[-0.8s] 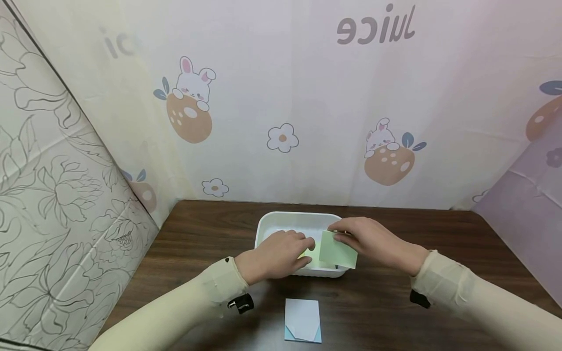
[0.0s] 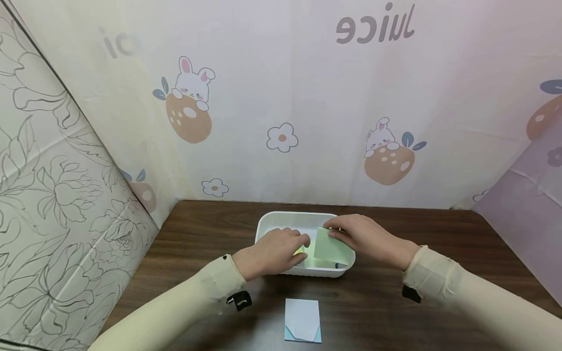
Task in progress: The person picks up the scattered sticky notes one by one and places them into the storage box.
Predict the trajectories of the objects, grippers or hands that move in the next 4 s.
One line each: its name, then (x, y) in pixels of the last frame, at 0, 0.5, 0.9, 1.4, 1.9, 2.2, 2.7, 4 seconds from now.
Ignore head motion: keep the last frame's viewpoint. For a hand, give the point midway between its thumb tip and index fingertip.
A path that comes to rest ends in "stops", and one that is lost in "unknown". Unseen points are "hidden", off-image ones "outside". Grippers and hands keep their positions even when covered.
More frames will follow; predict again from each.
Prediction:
pale green sticky note pad: (333, 247) (331, 247) (327, 249) (326, 249) (326, 251) (325, 253) (324, 254) (320, 251)
right hand: (336, 234) (335, 235) (331, 237) (329, 237) (329, 240) (329, 243) (327, 246) (324, 242)

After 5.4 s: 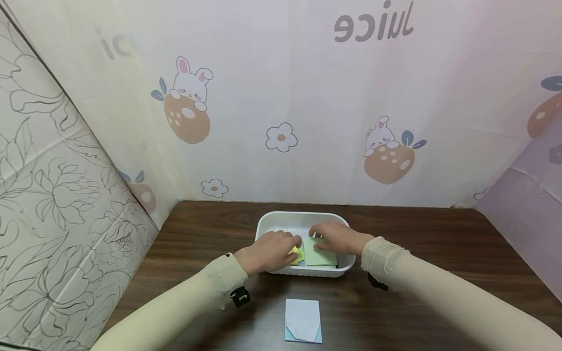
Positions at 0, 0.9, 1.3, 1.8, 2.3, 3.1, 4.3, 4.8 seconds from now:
left hand: (306, 253) (306, 251) (306, 251) (306, 251) (306, 254) (310, 264) (315, 281) (316, 290)
right hand: (321, 243) (317, 236) (318, 237) (319, 240) (322, 245) (327, 257) (327, 276) (329, 283)

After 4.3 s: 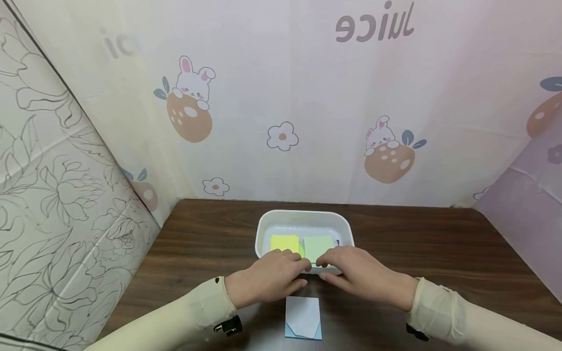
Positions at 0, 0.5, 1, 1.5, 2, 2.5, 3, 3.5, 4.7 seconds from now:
left hand: (315, 279) (317, 287) (316, 293) (316, 297) (314, 303) (315, 312) (314, 321) (314, 322) (315, 300)
right hand: (327, 273) (329, 281) (329, 288) (329, 293) (330, 302) stops

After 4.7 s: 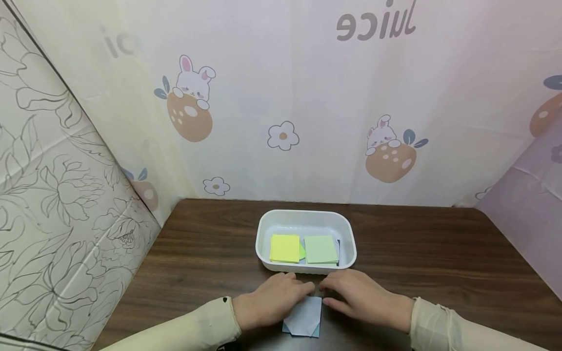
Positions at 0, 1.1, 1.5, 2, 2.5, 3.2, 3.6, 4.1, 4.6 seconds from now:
blue sticky note pad with white backing: (302, 316) (299, 305) (298, 299) (296, 292) (296, 287) (294, 276) (292, 271) (290, 262) (287, 253)
left hand: (316, 300) (313, 289) (311, 284) (309, 278) (307, 272) (303, 261) (301, 256) (296, 248) (294, 240)
right hand: (330, 298) (330, 294) (330, 291) (330, 287) (330, 286) (329, 281) (328, 279) (326, 275) (322, 271)

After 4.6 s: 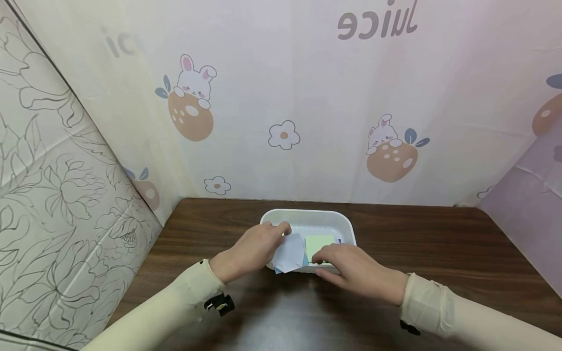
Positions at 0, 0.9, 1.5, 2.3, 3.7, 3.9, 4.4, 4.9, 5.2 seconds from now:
blue sticky note pad with white backing: (288, 253) (286, 245) (283, 239) (284, 236) (282, 240) (282, 242) stops
left hand: (295, 239) (292, 232) (290, 226) (290, 224) (291, 228) stops
right hand: (323, 270) (322, 264) (318, 260) (320, 257) stops

